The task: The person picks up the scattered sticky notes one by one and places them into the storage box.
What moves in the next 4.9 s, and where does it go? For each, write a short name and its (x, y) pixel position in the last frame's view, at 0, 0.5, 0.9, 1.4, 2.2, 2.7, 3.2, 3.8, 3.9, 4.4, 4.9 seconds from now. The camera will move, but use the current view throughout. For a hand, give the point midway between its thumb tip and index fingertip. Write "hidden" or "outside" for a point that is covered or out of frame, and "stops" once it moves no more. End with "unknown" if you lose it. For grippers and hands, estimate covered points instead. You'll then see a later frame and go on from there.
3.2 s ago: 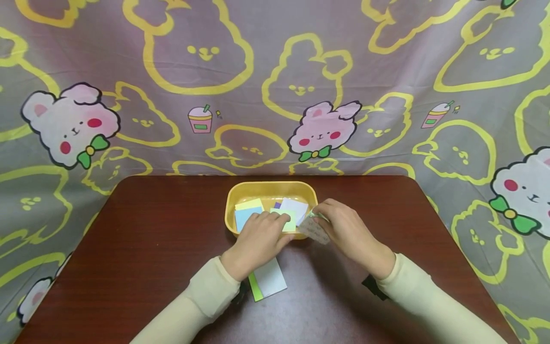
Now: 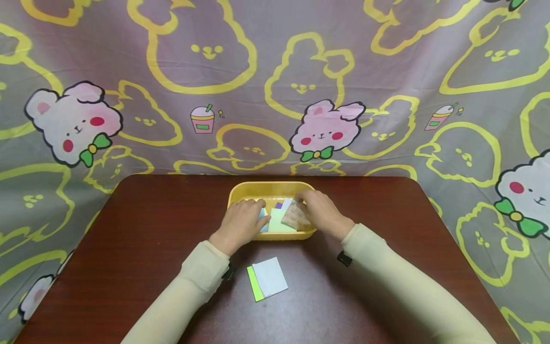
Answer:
left hand: (267, 212) (267, 213) (266, 216) (266, 216) (266, 217) (267, 219) (267, 224) (270, 231) (270, 234) (269, 240) (270, 245)
right hand: (296, 204) (291, 204) (287, 207) (286, 208) (285, 209) (282, 215) (280, 227) (281, 241) (281, 244) (282, 250) (281, 256)

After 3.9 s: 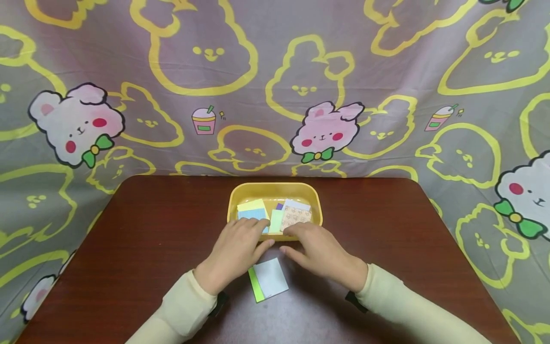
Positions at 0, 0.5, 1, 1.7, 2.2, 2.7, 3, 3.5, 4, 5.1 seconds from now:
left hand: (270, 234) (269, 240) (271, 245) (272, 257) (273, 260) (270, 261) (269, 265) (269, 266) (267, 273) (268, 274)
right hand: (281, 244) (283, 250) (282, 256) (283, 259) (284, 262) (283, 265) (283, 266) (283, 270) (283, 271) (281, 266)

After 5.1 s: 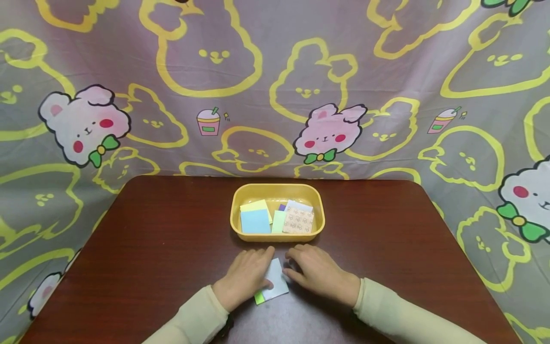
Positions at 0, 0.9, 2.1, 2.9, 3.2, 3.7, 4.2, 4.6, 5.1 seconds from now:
white and lime green sticky note stack: (268, 280) (266, 275) (264, 261) (262, 251) (261, 249) (261, 243) (260, 236) (260, 229) (257, 223)
left hand: (271, 274) (269, 261) (265, 246) (262, 236) (261, 234) (260, 227) (259, 220) (259, 214) (256, 208)
right hand: (284, 266) (285, 260) (285, 248) (286, 241) (286, 238) (287, 232) (286, 225) (283, 220) (282, 217)

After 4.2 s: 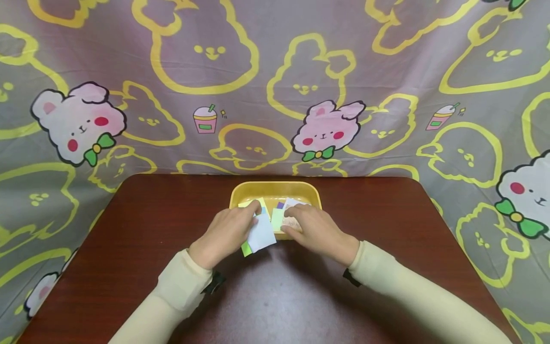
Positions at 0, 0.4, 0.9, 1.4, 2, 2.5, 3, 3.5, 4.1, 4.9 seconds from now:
white and lime green sticky note stack: (258, 234) (257, 228) (255, 222) (253, 215) (252, 210) (258, 210) (259, 211) (260, 214) (258, 217) (257, 218)
left hand: (257, 218) (257, 212) (253, 206) (251, 199) (250, 194) (258, 195) (259, 196) (261, 201) (263, 205) unknown
right hand: (284, 224) (281, 219) (280, 216) (280, 212) stops

